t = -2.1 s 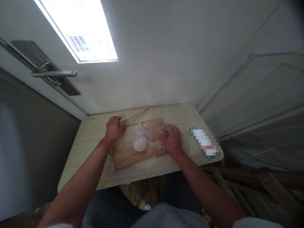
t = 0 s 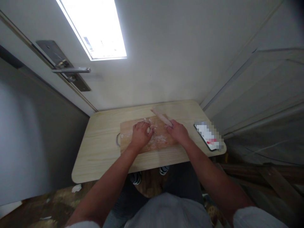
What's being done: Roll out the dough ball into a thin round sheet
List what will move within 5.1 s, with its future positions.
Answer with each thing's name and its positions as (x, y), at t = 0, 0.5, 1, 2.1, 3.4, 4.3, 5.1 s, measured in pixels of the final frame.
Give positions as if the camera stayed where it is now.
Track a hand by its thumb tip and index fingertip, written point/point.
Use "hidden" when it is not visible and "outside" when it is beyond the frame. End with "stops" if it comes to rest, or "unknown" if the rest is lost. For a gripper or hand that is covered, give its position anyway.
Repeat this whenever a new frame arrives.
wooden rolling pin: (164, 120) (164, 121) (161, 123) (148, 131) (149, 135) (147, 135) (146, 131)
white dough ball: (148, 130) (147, 129) (149, 131) (146, 137) stops
left hand: (152, 129)/(151, 128) (154, 132)/(149, 123) (155, 135)/(147, 128) (142, 124)/(140, 124) (142, 132)/(138, 131) (135, 132)/(133, 138) (135, 128)/(132, 133)
right hand: (167, 127)/(168, 126) (166, 128)/(167, 127) (165, 131)/(165, 127) (151, 127)/(151, 124) (156, 128)/(156, 126) (154, 126)/(155, 127) (155, 123)/(156, 126)

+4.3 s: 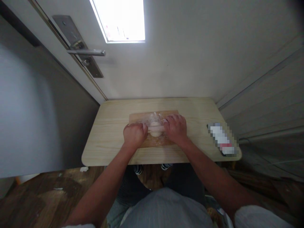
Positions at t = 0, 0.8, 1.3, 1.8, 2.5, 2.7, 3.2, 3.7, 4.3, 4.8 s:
wooden rolling pin: (156, 129) (155, 124) (155, 123) (158, 130) (158, 131) (159, 132) (159, 134) (159, 134) (159, 123) (158, 123)
left hand: (145, 124)/(141, 130) (145, 120)/(140, 125) (145, 118)/(140, 124) (148, 125)/(143, 131) (149, 126)/(143, 131) (149, 127)/(143, 132) (149, 128)/(144, 134) (149, 127)/(144, 134) (149, 118)/(144, 124) (149, 119)/(144, 125)
right hand: (165, 121)/(165, 122) (166, 117)/(166, 121) (165, 116)/(167, 121) (169, 122)/(171, 127) (169, 123)/(170, 128) (170, 123)/(172, 128) (170, 127)/(171, 131) (169, 125)/(171, 130) (169, 117)/(171, 122) (168, 117)/(171, 122)

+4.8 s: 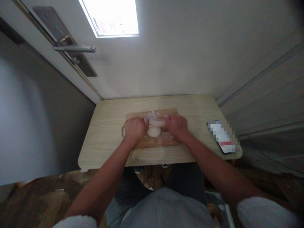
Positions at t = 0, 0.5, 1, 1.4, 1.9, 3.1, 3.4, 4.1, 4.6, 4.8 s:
wooden rolling pin: (156, 124) (156, 121) (155, 122) (156, 123) (157, 126) (156, 129) (156, 130) (156, 133) (157, 134) (157, 136)
left hand: (146, 120)/(142, 125) (145, 116)/(141, 122) (145, 117)/(141, 123) (145, 118)/(141, 124) (146, 122)/(141, 127) (146, 125)/(141, 129) (146, 125)/(141, 130) (146, 128)/(141, 132) (146, 130)/(141, 135) (146, 131)/(141, 137)
right hand: (166, 117)/(169, 122) (166, 113)/(167, 117) (166, 116)/(168, 120) (167, 115)/(170, 120) (168, 120)/(169, 124) (167, 123)/(169, 127) (167, 123)/(168, 128) (168, 126)/(170, 130) stops

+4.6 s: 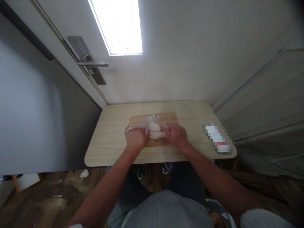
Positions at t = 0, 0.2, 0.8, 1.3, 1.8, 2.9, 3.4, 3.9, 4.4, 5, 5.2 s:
wooden rolling pin: (157, 134) (157, 136) (156, 136) (156, 131) (156, 129) (154, 126) stops
left hand: (147, 130)/(142, 135) (147, 130)/(142, 136) (147, 130)/(142, 136) (145, 127)/(141, 133) (145, 125)/(141, 131) (145, 121)/(140, 127) (145, 120)/(140, 126) (145, 120)/(140, 126) (145, 118)/(141, 124) stops
right hand: (166, 127)/(168, 132) (166, 128)/(168, 133) (165, 128)/(168, 133) (164, 124)/(167, 129) (164, 122)/(166, 128) (164, 120)/(165, 125) (164, 119)/(166, 123) (164, 119)/(166, 125) (164, 116)/(166, 121) stops

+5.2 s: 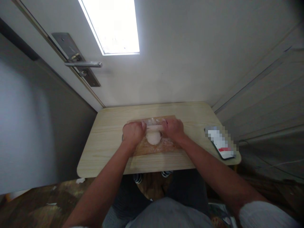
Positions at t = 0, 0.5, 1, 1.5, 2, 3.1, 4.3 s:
wooden rolling pin: (153, 128) (153, 127) (153, 127) (154, 130) (154, 131) (155, 134) (155, 137)
left hand: (144, 122)/(139, 128) (143, 122)/(140, 127) (144, 122)/(140, 127) (144, 126)/(140, 131) (144, 125)/(140, 130) (144, 129)/(139, 134) (144, 132)/(140, 137)
right hand: (164, 120)/(165, 124) (163, 120)/(165, 125) (163, 120)/(165, 124) (165, 123)/(167, 128) (165, 123)/(166, 128) (165, 127)/(167, 132) (166, 130)/(167, 135)

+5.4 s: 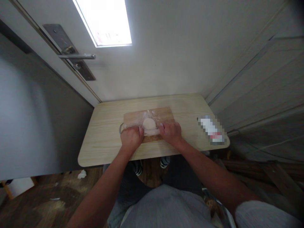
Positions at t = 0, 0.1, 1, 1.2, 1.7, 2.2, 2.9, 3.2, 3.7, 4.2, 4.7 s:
wooden rolling pin: (152, 132) (152, 132) (150, 129) (151, 129) (150, 129) (150, 126) (150, 125) (150, 124) (150, 119) stops
left hand: (142, 127)/(137, 133) (142, 127)/(137, 133) (140, 124)/(136, 130) (141, 126)/(137, 130) (139, 127)/(137, 130) (142, 119)/(141, 117) (142, 119)/(141, 118) (142, 118)/(138, 123) (144, 113)/(143, 113) stops
right hand: (161, 125)/(163, 130) (161, 124)/(163, 130) (160, 121)/(162, 126) (160, 122)/(162, 127) (160, 121)/(162, 126) (159, 121)/(161, 125) (157, 119)/(160, 124) (157, 117)/(160, 123) (155, 117)/(158, 122) stops

